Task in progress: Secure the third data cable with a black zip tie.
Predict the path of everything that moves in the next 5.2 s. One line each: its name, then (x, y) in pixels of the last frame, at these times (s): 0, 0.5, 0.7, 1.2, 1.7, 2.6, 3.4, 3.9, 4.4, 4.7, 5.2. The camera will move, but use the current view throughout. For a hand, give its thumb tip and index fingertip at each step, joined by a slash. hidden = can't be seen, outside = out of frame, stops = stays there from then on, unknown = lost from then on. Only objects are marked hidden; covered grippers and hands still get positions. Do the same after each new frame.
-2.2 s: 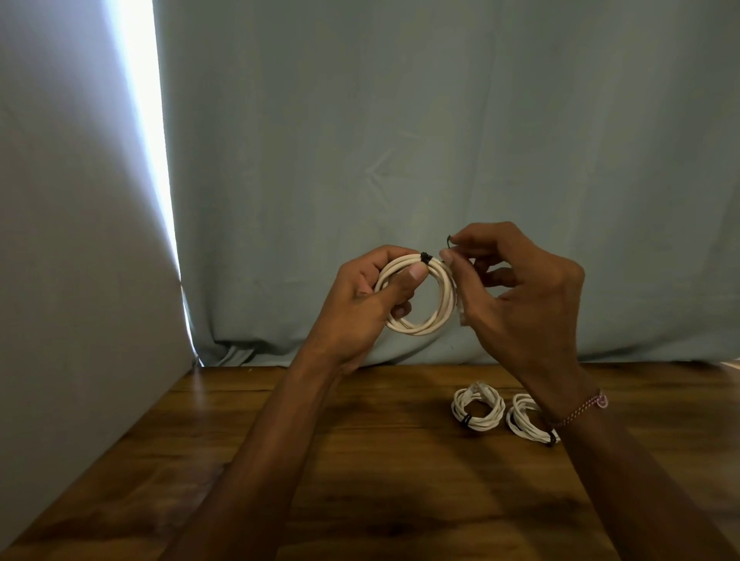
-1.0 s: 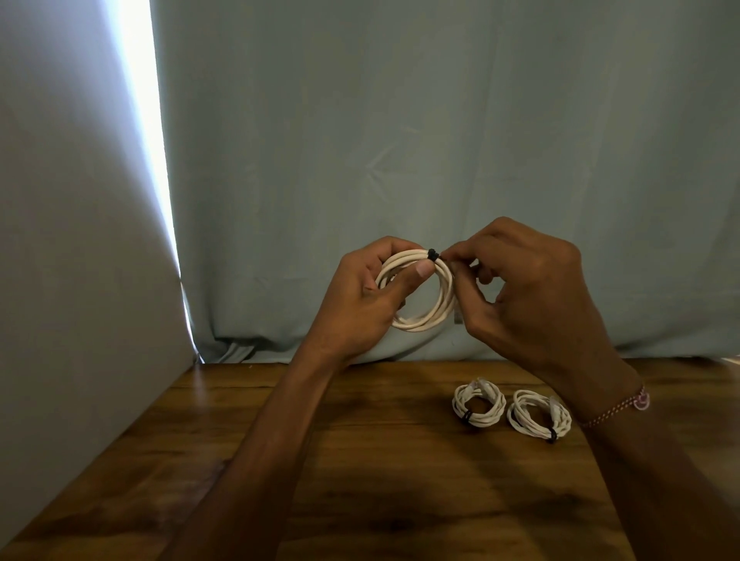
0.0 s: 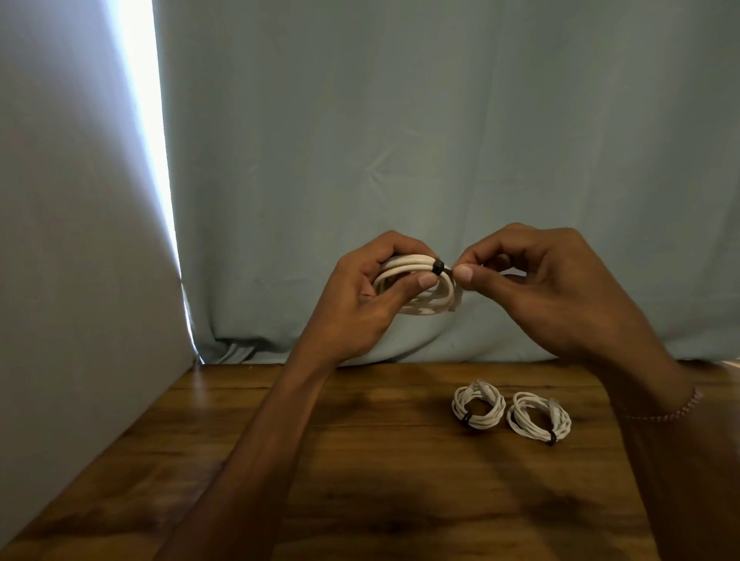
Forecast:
black zip tie: (439, 267) (437, 272) (438, 272) (435, 275) (440, 278) (428, 280) (429, 278) (436, 282) (431, 269) (434, 261) (430, 256)
left hand: (431, 275)/(433, 259) (430, 278)/(430, 262) (431, 277)/(430, 263) (427, 279)/(422, 265) (430, 284)/(427, 270) (423, 286)/(421, 271) (425, 287)/(416, 271) (431, 291)/(426, 276) (435, 279)/(427, 267) (431, 269)/(426, 259) (422, 275)/(432, 260)
right hand: (456, 271)/(455, 271) (449, 269)/(445, 275) (447, 268)/(444, 274) (442, 271)/(439, 274) (455, 273)/(454, 274) (441, 279)/(438, 278) (442, 275)/(440, 281) (448, 281)/(443, 278) (437, 271)/(435, 257) (439, 262)/(440, 258) (423, 273)/(427, 277)

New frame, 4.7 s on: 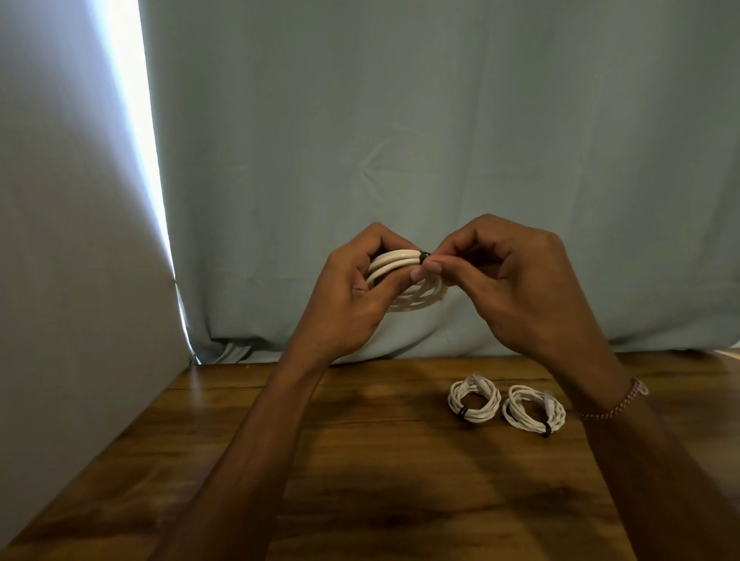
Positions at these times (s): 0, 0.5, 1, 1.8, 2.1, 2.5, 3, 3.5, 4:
coiled white data cable: (405, 280) (408, 286) (404, 288) (412, 290) (413, 281) (406, 282) (424, 304) (418, 317) (411, 316)
black zip tie: (424, 257) (421, 252) (418, 248) (422, 244) (424, 243) (415, 245) (429, 259) (411, 276) hidden
left hand: (421, 265)/(417, 254) (413, 270)/(423, 256) (397, 247)/(414, 250) (400, 249)/(416, 254) (401, 241)/(417, 245) (394, 241)/(413, 240) (408, 250)/(428, 259) (393, 259)/(397, 293) (397, 250)/(406, 286)
right hand: (429, 258)/(431, 253) (414, 268)/(418, 273) (427, 276)/(419, 262) (426, 281)/(420, 271) (418, 265)/(429, 261) (416, 263)/(432, 247) (419, 272)/(430, 240) (406, 291)/(411, 274) (405, 287)/(408, 279)

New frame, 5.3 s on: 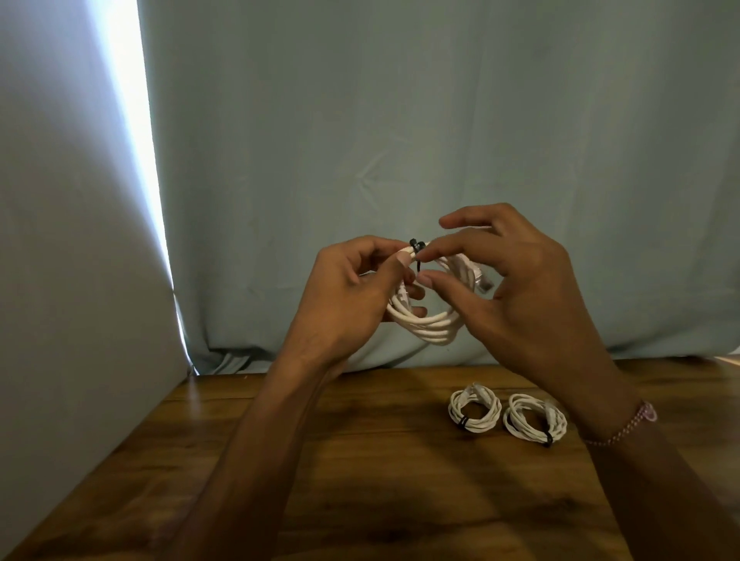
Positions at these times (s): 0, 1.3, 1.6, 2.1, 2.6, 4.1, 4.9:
coiled white data cable: (434, 298) (415, 282) (407, 279) (409, 289) (419, 296) (424, 286) (427, 297)
black zip tie: (417, 249) (417, 246) (411, 241) (405, 253) (413, 261) (426, 253) (437, 264)
left hand: (400, 256)/(414, 252) (395, 263)/(396, 257) (393, 253)/(392, 250) (416, 274)/(410, 271) (423, 284)/(425, 277) (404, 301)/(399, 299) (401, 307)/(404, 292)
right hand: (422, 279)/(422, 254) (437, 276)/(420, 281) (436, 277)/(429, 273) (435, 275)/(422, 272) (429, 280)/(420, 281) (421, 298)/(422, 282) (407, 317)/(413, 318)

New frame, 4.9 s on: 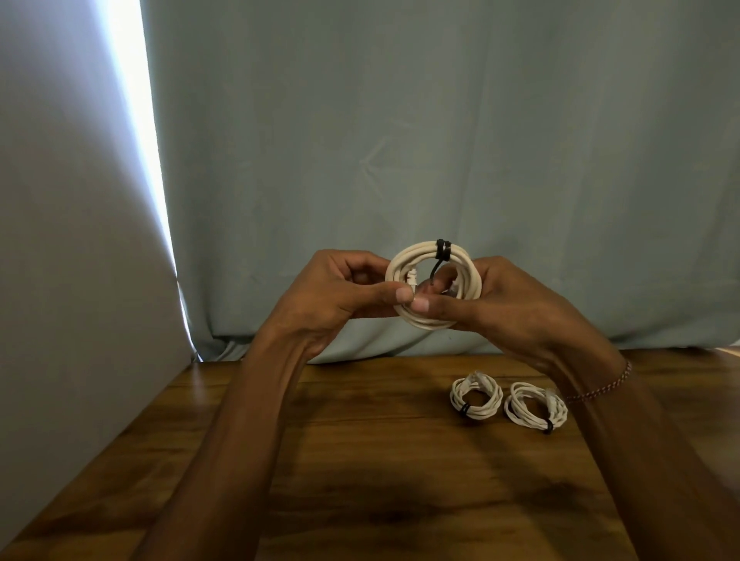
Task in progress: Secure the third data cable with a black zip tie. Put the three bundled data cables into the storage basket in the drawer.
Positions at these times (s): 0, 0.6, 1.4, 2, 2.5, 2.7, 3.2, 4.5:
coiled white data cable: (432, 285) (417, 274) (419, 293) (423, 307) (427, 301) (434, 305) (452, 376) (448, 443)
black zip tie: (443, 251) (425, 246) (420, 327) (425, 337) (428, 332) (435, 336) (460, 402) (457, 467)
left hand: (406, 294)/(409, 279) (392, 278)/(391, 264) (401, 292)/(396, 275) (403, 295)/(408, 281) (406, 293)/(410, 280) (413, 300)/(413, 286) (434, 370)/(430, 370) (478, 395)/(454, 393)
right hand: (413, 303)/(418, 305) (425, 296)/(426, 283) (442, 273)/(441, 251) (434, 277)/(435, 267) (444, 274)/(437, 256) (458, 292)/(454, 266) (492, 355)/(486, 344) (541, 409)/(573, 426)

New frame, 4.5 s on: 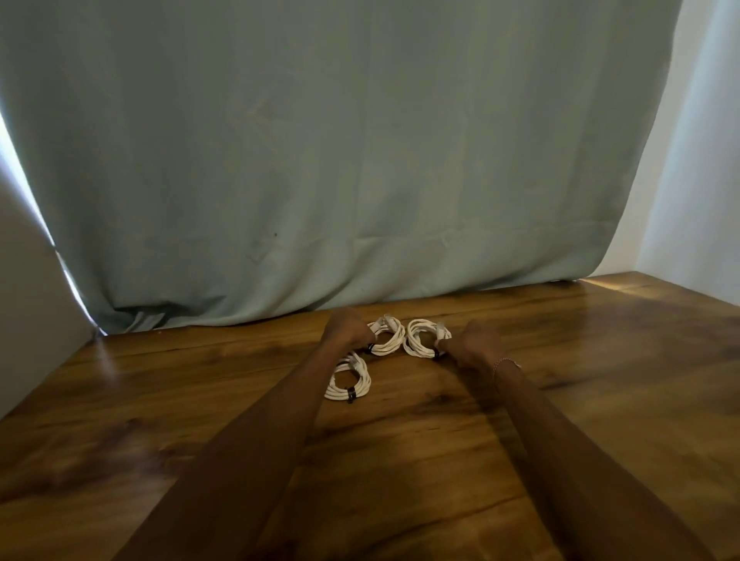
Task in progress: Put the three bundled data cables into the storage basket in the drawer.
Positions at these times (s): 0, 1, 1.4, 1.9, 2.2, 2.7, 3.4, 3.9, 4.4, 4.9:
coiled white data cable: (385, 335) (470, 319) (610, 368) outside outside outside outside outside outside outside
coiled white data cable: (427, 338) (549, 309) (739, 361) outside outside outside outside outside outside outside
left hand: (380, 335)/(360, 337) (454, 322)/(454, 319) (583, 363)/(587, 363) outside outside outside outside outside outside (505, 370)/(497, 346)
right hand: (432, 340)/(455, 351) (564, 326)/(560, 329) outside outside outside unknown

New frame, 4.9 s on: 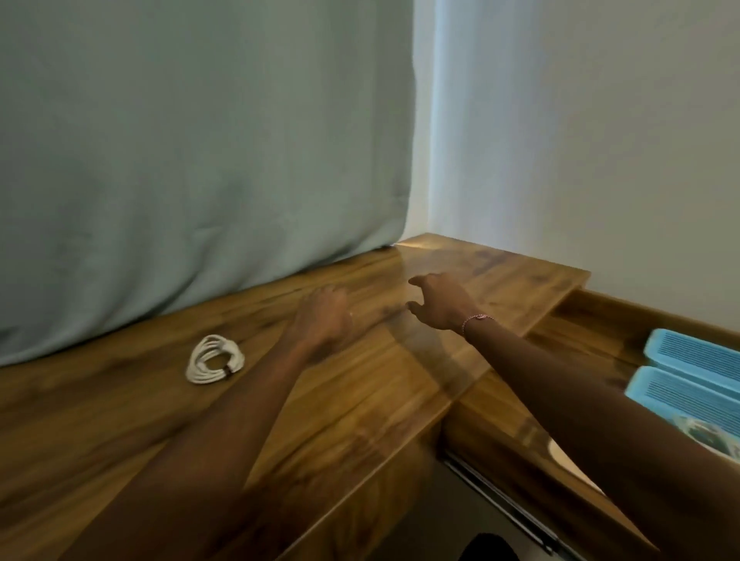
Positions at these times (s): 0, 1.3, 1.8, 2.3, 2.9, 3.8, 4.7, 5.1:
coiled white data cable: (215, 359) (259, 334) (406, 293) (587, 290) (719, 328) (710, 370) (724, 375) (724, 375)
black zip tie: (228, 370) (275, 346) (426, 298) hidden hidden hidden hidden hidden
left hand: (352, 312)/(343, 298) (248, 326)/(251, 331) (387, 292)/(390, 290) (542, 292)/(540, 286) (662, 338)/(649, 341) (646, 348)/(644, 349) (648, 348)/(655, 345) outside/(722, 370)
right hand: (407, 303)/(412, 280) (263, 319)/(277, 321) (420, 293)/(425, 293) (603, 296)/(608, 299) (739, 335)/outside (726, 363)/outside outside outside

